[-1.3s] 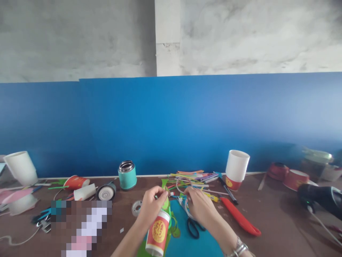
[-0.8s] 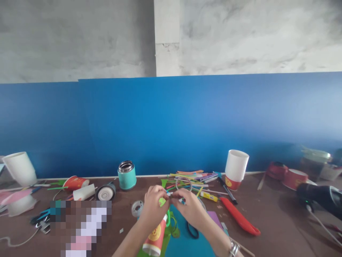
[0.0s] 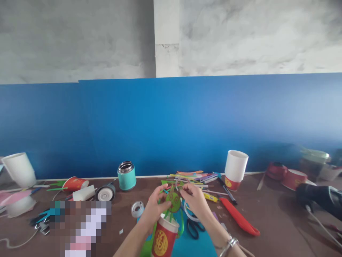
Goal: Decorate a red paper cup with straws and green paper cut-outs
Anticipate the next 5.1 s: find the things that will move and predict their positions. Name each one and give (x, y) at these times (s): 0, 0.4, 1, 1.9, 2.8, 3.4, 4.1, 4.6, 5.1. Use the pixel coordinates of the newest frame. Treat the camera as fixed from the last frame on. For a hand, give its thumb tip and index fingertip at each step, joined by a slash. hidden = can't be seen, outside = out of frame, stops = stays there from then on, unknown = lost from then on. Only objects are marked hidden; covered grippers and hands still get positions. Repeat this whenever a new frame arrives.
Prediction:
red paper cup with straws and green paper face: (165, 237) (166, 238) (169, 239) (174, 244) (175, 241) (176, 242) (176, 242) (173, 237) (174, 235)
yellow glue stick: (210, 197) (210, 197) (210, 197) (210, 197) (185, 191) (179, 197) (174, 201) (192, 182) (201, 189)
left hand: (172, 202)/(168, 186) (173, 202)/(169, 186) (174, 202)/(169, 187) (178, 202)/(178, 206) (172, 196)/(171, 204) (172, 198)/(171, 206) (172, 204)/(176, 202) (172, 199)/(172, 197) (171, 194)/(168, 188)
right hand: (181, 190)/(182, 194) (180, 189)/(180, 193) (179, 189)/(180, 194) (179, 197)/(176, 187) (184, 192)/(182, 191) (182, 198)/(177, 194) (172, 202)/(165, 195) (190, 186)/(186, 181) (191, 196)/(190, 195)

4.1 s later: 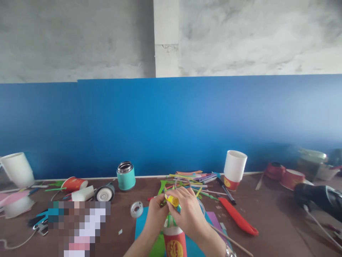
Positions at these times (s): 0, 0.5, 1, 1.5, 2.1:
yellow glue stick: (173, 201) (191, 183) (200, 189) (210, 197) (210, 197)
left hand: (171, 204)/(175, 202) (171, 199)/(171, 197) (170, 194)/(167, 188) unknown
right hand: (171, 202)/(164, 195) (189, 186)/(185, 181) (190, 196)/(189, 195) (176, 203)/(175, 215) (176, 206)/(168, 211)

